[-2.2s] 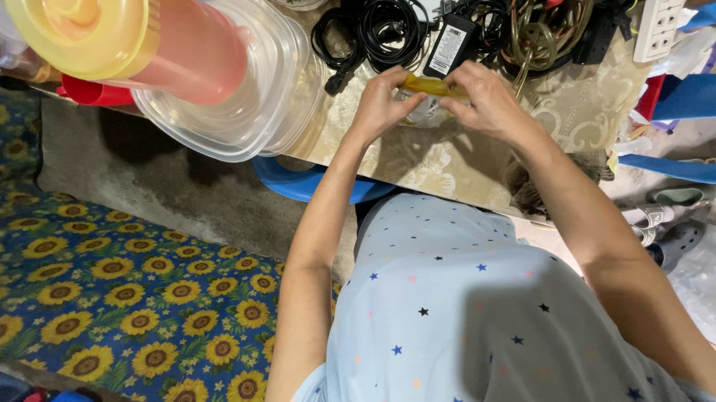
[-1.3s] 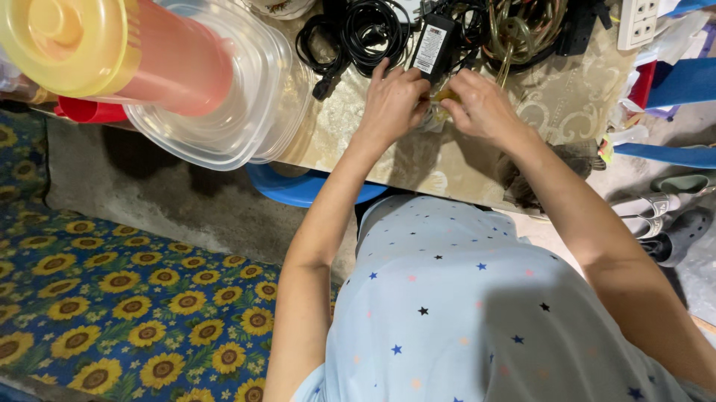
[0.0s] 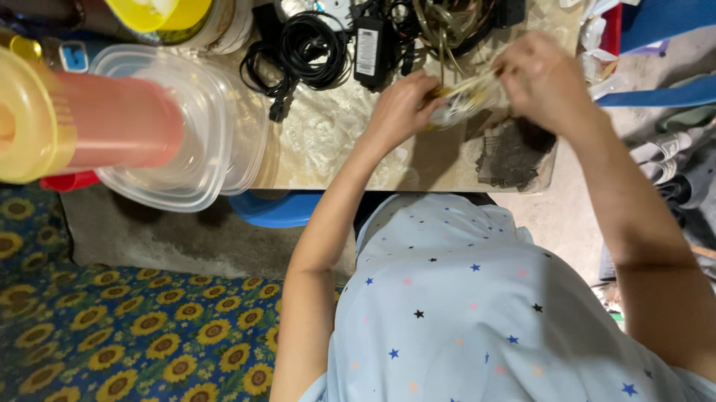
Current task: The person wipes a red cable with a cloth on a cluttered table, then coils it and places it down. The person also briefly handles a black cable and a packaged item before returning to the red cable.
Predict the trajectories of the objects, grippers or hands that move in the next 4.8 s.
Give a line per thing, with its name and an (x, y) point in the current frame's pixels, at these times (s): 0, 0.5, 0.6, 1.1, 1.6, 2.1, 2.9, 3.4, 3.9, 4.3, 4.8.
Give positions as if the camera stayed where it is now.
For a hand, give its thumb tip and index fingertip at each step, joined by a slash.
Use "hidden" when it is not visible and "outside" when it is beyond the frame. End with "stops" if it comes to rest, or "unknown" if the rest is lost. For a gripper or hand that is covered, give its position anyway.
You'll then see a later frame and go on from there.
small clear and yellow plastic bag: (464, 100) (541, 80) (553, 71) (497, 41) (487, 31) (404, 58) stops
green NSS cable pouch: (585, 94) (585, 94) (585, 94) (585, 94) (585, 94) (533, 69) (525, 79) (569, 74) (596, 84) (549, 76) (463, 57)
red cable: hidden hidden hidden hidden hidden hidden hidden hidden (613, 10) (551, 32) (437, 23)
left hand: (441, 104)/(434, 94) (525, 83)/(530, 64) (529, 68)/(534, 55) (481, 9)/outside (499, 42)/(512, 8) (540, 45)/(552, 23) (529, 47)/(540, 30) (534, 46)/(547, 27) (528, 8)/(521, 15) (455, 19)/(467, 5) (366, 32)/(373, 17)
right hand: (509, 76)/(507, 68) (605, 28)/(593, 17) (617, 6)/(606, 1) (495, 66)/(517, 35) (510, 57)/(515, 32) (572, 71)/(573, 64) (564, 74)/(560, 67) (618, 29)/(616, 29) outside/(707, 42) (682, 68)/(686, 42) (522, 65)/(557, 20)

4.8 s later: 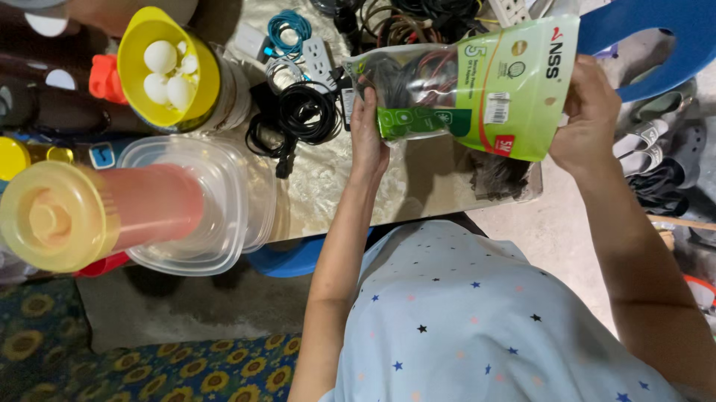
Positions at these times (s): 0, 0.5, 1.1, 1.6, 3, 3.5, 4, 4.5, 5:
green NSS cable pouch: (464, 89) (430, 93) (395, 88) (349, 101) (357, 102) (356, 113) (357, 114) (392, 122) (423, 134)
red cable: (433, 78) (414, 83) (495, 73) (504, 75) (442, 134) (436, 140) (441, 146) (428, 178) (428, 178)
left hand: (368, 90)/(373, 74) (342, 92)/(346, 74) (318, 92)/(322, 76) (293, 120)/(308, 116) (296, 118)/(310, 116) (298, 122)/(311, 124) (302, 120)/(316, 117) (326, 110)/(337, 104) (350, 105)/(366, 94)
right hand: (519, 112)/(547, 71) (481, 98)/(488, 69) (492, 71)/(493, 56) (558, 66)/(561, 51) (460, 132)/(465, 115) (466, 131)/(478, 126) (452, 172)/(440, 156) (484, 136)/(475, 126) (447, 159)/(453, 123)

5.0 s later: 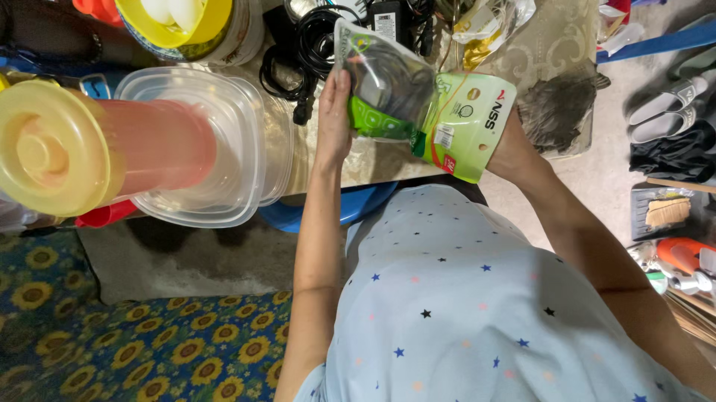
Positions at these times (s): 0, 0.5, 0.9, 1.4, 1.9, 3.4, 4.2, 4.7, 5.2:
green NSS cable pouch: (425, 106) (447, 96) (453, 101) (452, 105) (449, 104) (364, 118) (369, 121) stops
red cable: (432, 155) (432, 155) (432, 155) (432, 155) (432, 155) (432, 155) (475, 116) (480, 117) (528, 110)
gray-brown cloth rag: (557, 112) (557, 112) (557, 112) (557, 112) (557, 112) (557, 112) (557, 112) (557, 112) (582, 107)
left hand: (344, 73)/(361, 61) (369, 73)/(376, 58) (396, 85)/(381, 51) (383, 72)/(382, 59) (370, 68)/(376, 56) (327, 137)/(290, 127) (455, 141)/(456, 122) (453, 152)/(471, 135) (503, 121)/(503, 114)
right hand: (452, 134)/(459, 94) (457, 122)/(459, 89) (462, 115)/(464, 82) (467, 117)/(468, 82) (473, 112)/(472, 76) (421, 112)/(402, 101) (562, 101)/(593, 73) (554, 126)/(604, 98) (563, 126)/(557, 106)

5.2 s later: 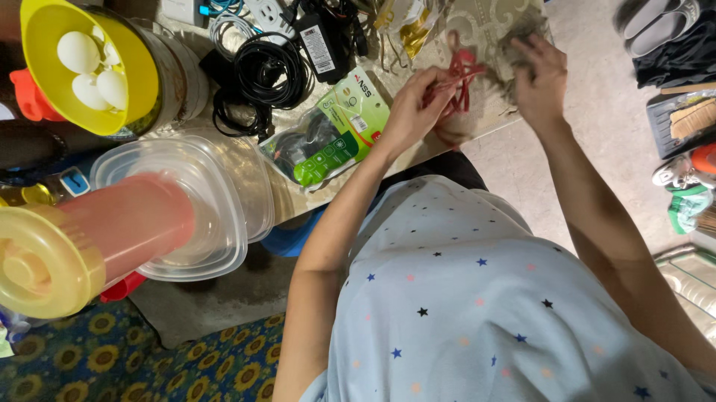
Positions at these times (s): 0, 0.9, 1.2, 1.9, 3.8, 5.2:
red cable: (456, 85) (465, 74) (448, 73) (451, 75) (420, 68) (457, 76)
gray-brown cloth rag: (521, 56) (516, 37) (508, 44) (508, 44) (508, 44) (591, 67)
left hand: (451, 91)/(450, 83) (431, 106)/(445, 73) (424, 105)/(409, 85) (436, 79)/(445, 75) (354, 63)/(367, 56) (402, 90)/(399, 77)
right hand: (527, 68)/(515, 49) (496, 60)/(514, 24) (443, 101)/(461, 62) (460, 52)/(460, 37) outside (651, 59)/(587, 39)

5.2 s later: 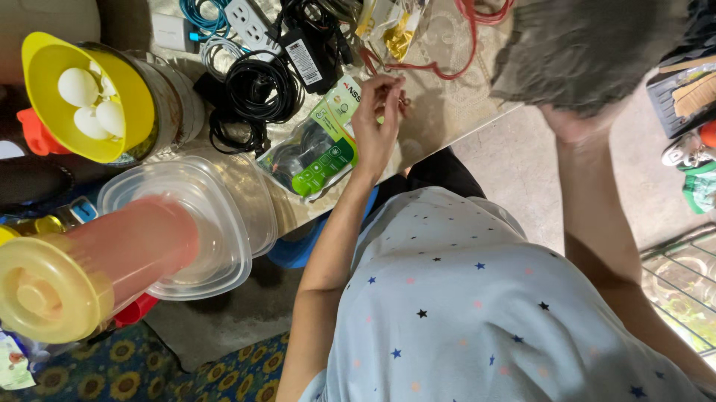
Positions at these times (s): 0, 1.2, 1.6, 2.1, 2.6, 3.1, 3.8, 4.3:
red cable: (447, 71) (428, 95) (428, 101) (423, 106) (476, 156) (462, 144) (452, 160) (443, 166)
gray-brown cloth rag: (582, 50) (474, 120) (462, 142) (452, 146) (487, 126) (484, 107) (470, 123) (474, 120)
left hand: (397, 91)/(393, 78) (456, 164)/(479, 182) (451, 177)/(460, 181) (441, 186)/(434, 161) (460, 186)/(461, 182) (442, 180)/(454, 189) (441, 186)/(438, 172) (438, 165)/(447, 167)
right hand: (642, 37)/(576, 24) (494, 111)/(467, 95) (467, 156)/(461, 141) (452, 160)/(449, 152) (498, 100)/(483, 96) (493, 72)/(485, 68) (463, 124)/(459, 120) (469, 125)/(466, 115)

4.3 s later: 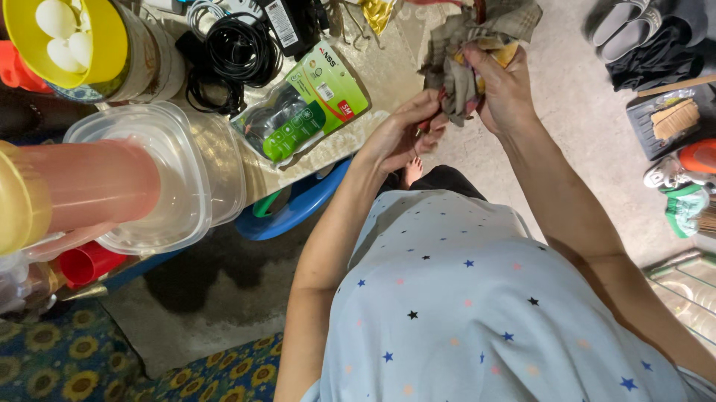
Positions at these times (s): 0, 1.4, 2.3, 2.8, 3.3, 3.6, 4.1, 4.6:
red cable: (439, 103) (432, 78) (423, 14) (475, 21) (444, 122) (509, 0) (514, 18) (482, 17)
gray-brown cloth rag: (472, 54) (452, 33) (439, 73) (431, 75) (457, 38) (453, 44) (454, 64) (432, 75)
left hand: (433, 102)/(443, 106) (413, 112)/(416, 117) (416, 110)/(421, 122) (407, 122)/(410, 134) (411, 130)/(419, 127) (446, 98)/(448, 95) (434, 102)/(433, 103) (414, 122)/(413, 117)
right hand: (466, 52)/(464, 43) outside/(457, 5) (453, 45)/(441, 38) (446, 40)/(431, 38) outside (461, 12)/(454, 2) (466, 32)/(445, 37) (425, 56)/(422, 53)

